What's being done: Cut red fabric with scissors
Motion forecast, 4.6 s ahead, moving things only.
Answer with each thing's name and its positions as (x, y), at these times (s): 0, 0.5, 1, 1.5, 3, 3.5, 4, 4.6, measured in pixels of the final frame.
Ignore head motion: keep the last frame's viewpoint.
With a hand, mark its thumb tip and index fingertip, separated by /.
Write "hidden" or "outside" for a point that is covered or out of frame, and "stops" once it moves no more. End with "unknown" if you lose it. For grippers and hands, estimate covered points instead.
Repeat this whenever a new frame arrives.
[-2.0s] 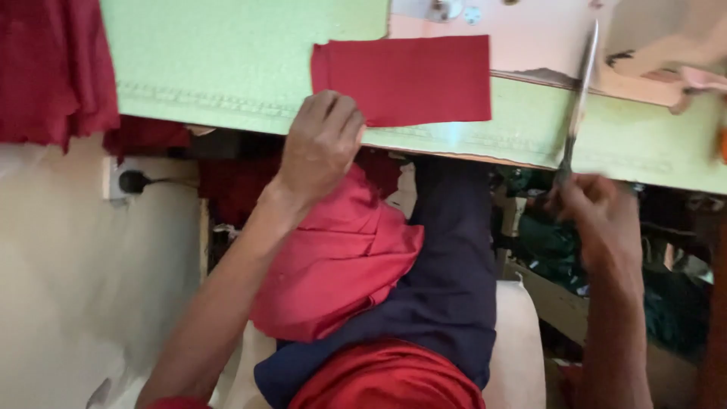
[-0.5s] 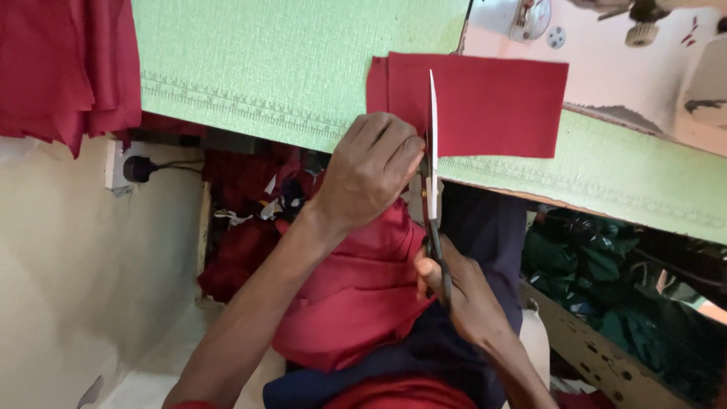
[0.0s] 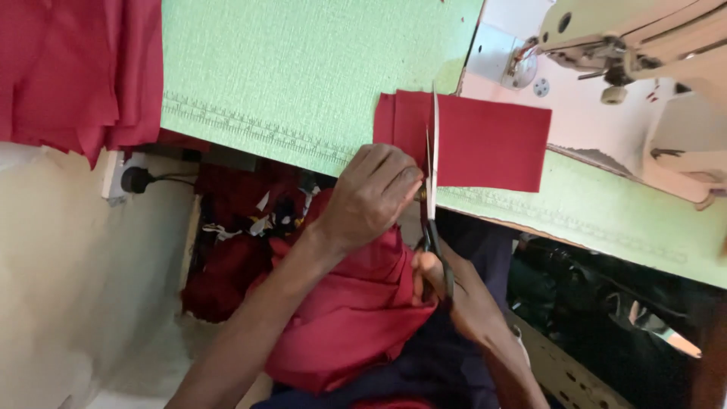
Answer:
black-handled tailor scissors: (431, 204) (473, 219) (530, 248) (483, 225) (500, 196) (644, 140) (640, 162) (640, 162)
red fabric piece: (468, 141) (494, 134) (460, 114) (387, 98) (422, 134) (405, 53) (403, 43) (446, 82)
left hand: (420, 171)/(417, 173) (428, 235)/(413, 239) (450, 146)/(467, 83) (409, 49)/(416, 42) (446, 98)/(437, 43) outside (378, 113)/(375, 109) (379, 101)/(389, 93)
right hand: (423, 255)/(412, 272) (464, 283)/(451, 302) (500, 293)/(479, 309) (461, 279)/(456, 297) (470, 256)/(508, 262) (590, 190)/(629, 172) (480, 147)/(496, 134) (493, 65)/(471, 72)

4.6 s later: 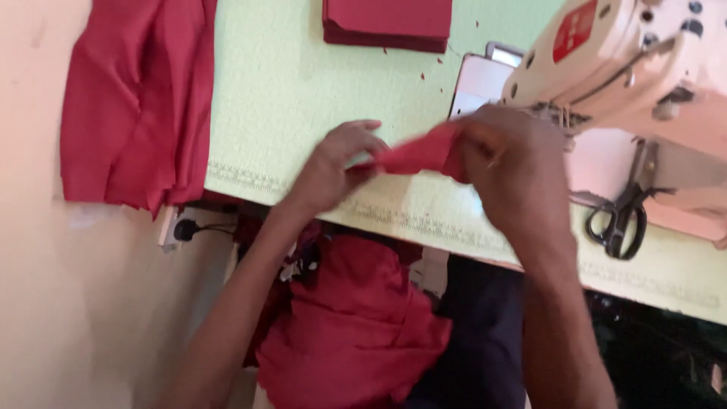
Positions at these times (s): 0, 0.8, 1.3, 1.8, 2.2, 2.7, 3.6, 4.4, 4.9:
red fabric piece: (426, 153) (403, 5) hidden hidden hidden hidden hidden hidden hidden
red fabric piece: hidden hidden hidden (360, 336) (393, 364) outside (372, 379) (292, 269) (400, 222)
left hand: (378, 167)/(384, 162) (342, 2)/outside (305, 150)/(296, 128) (337, 332)/(332, 318) (324, 394)/(320, 382) outside (324, 383)/(314, 376) (374, 215)/(342, 189) (399, 142)/(391, 109)
right hand: (461, 139)/(442, 146) (457, 11)/(472, 20) (452, 247)/(451, 247) (380, 338)/(384, 313) (463, 355)/(475, 359) outside (446, 390)/(440, 380) (375, 326)/(382, 329) (429, 330)/(425, 332)

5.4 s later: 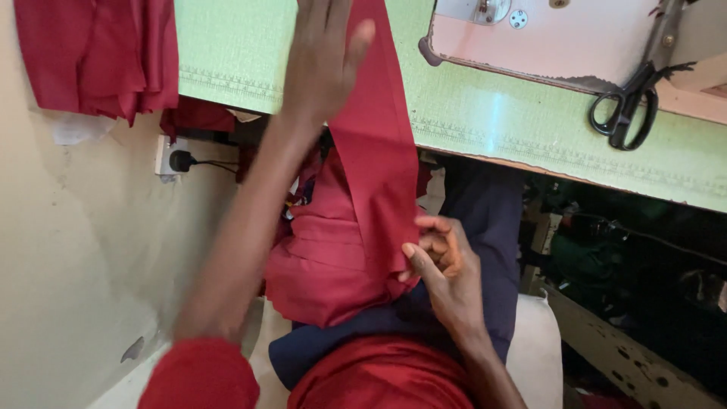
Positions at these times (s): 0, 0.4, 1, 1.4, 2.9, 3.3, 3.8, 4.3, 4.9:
red fabric piece: (375, 131) (353, 126) (353, 59) (355, 63) (345, 67) (363, 63) (353, 71) (353, 81) (342, 87)
right hand: (407, 247)/(417, 227) (409, 248)/(408, 222) (390, 158)/(413, 162) (383, 155)/(414, 166) (368, 173)/(381, 118) (433, 144)/(429, 116) (459, 132)/(437, 119) (467, 131)/(429, 125) (454, 131)/(425, 129)

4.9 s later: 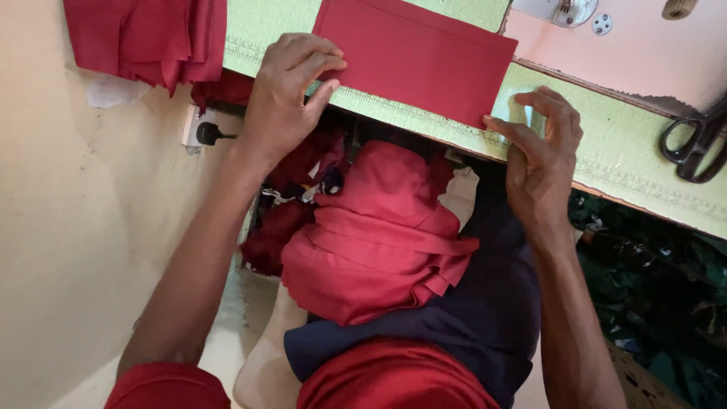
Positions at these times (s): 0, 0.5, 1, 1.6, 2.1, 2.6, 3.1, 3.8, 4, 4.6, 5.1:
black-handled tailor scissors: (699, 136) (699, 136) outside (497, 261) (490, 225) (490, 215) (485, 186) (484, 180) (532, 203) (528, 231) (503, 226)
red fabric piece: (411, 62) (429, 68) (532, 102) (536, 101) (541, 97) (540, 91) (530, 97) (562, 96) (562, 96) (478, 36) (467, 59)
left hand: (336, 79)/(341, 65) (363, 78)/(364, 74) (461, 120)/(461, 133) (471, 129)/(470, 133) (470, 128)/(463, 128) (469, 131)/(461, 130) (468, 137)/(460, 131) (466, 175)/(458, 180) (495, 128)/(489, 127) (465, 81)/(434, 14) (487, 118)/(482, 48)
right hand: (515, 125)/(485, 120) (517, 126)/(510, 127) (687, 151)/(709, 164) (504, 319)/(479, 335) (477, 288)/(475, 306) (473, 277)/(470, 296) (473, 244)/(471, 268) (483, 232)/(480, 261) (512, 271)/(503, 290) (517, 293)/(503, 311) (478, 294)/(491, 312)

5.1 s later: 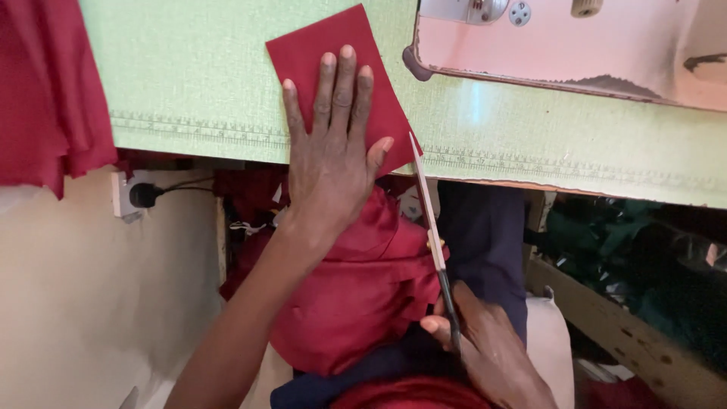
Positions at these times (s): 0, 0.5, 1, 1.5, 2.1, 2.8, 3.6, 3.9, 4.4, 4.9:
black-handled tailor scissors: (435, 241) (435, 224) (436, 222) (447, 244) (426, 198) (499, 218) (456, 170) (453, 162) (600, 116) (634, 128)
red fabric piece: (344, 91) (343, 85) (349, 89) (345, 92) (345, 90) (356, 105) (362, 137) (364, 133) (323, 53) (301, 18)
left hand: (396, 133)/(366, 69) (395, 135)/(367, 68) (397, 136)/(369, 71) (399, 142)/(373, 73) (397, 147)/(373, 75) (356, 32)/(355, 7) (373, 82)/(365, 56) (374, 82)/(355, 31) outside (292, 94)/(284, 87)
right hand: (424, 315)/(444, 326) (420, 299)/(455, 292) (421, 297)/(462, 299) (444, 328)/(477, 322) (411, 276)/(453, 273) (479, 277)/(459, 289) (448, 254)/(496, 229) (449, 244)/(498, 226) (567, 168)/(589, 201) (363, 148)/(371, 126)

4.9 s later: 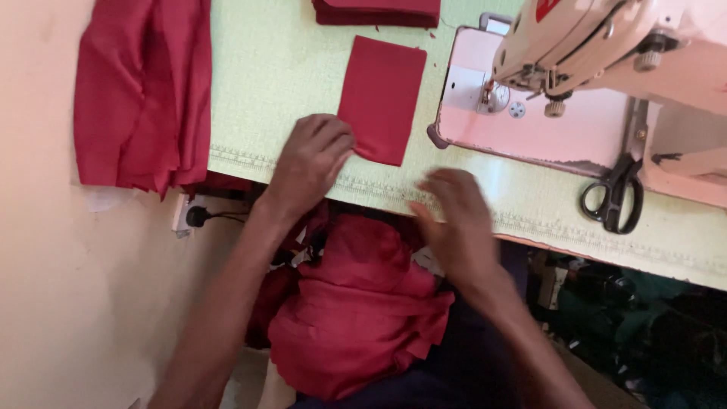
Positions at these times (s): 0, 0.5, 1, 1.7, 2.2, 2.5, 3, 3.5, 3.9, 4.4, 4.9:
red fabric piece: (382, 100) (402, 24) outside outside hidden hidden hidden hidden hidden hidden hidden
long red fabric strip: hidden hidden hidden hidden (379, 309) (392, 321) (390, 349) (398, 249) (391, 266) (383, 300) (379, 241)
left hand: (361, 152)/(356, 146) (357, 53)/(357, 24) outside (292, 82)/(287, 71) (322, 281)/(331, 274) (380, 326)/(387, 298) (252, 248)/(263, 247) (415, 164)/(392, 113) (372, 217)/(370, 171) outside (380, 265)/(381, 248)
right hand: (414, 199)/(424, 182) outside outside (451, 209)/(456, 198) (433, 323)/(435, 313) (419, 327)/(421, 319) outside (437, 378)/(428, 358) (427, 398)/(433, 340) (453, 364)/(464, 312) (407, 304)/(421, 303)

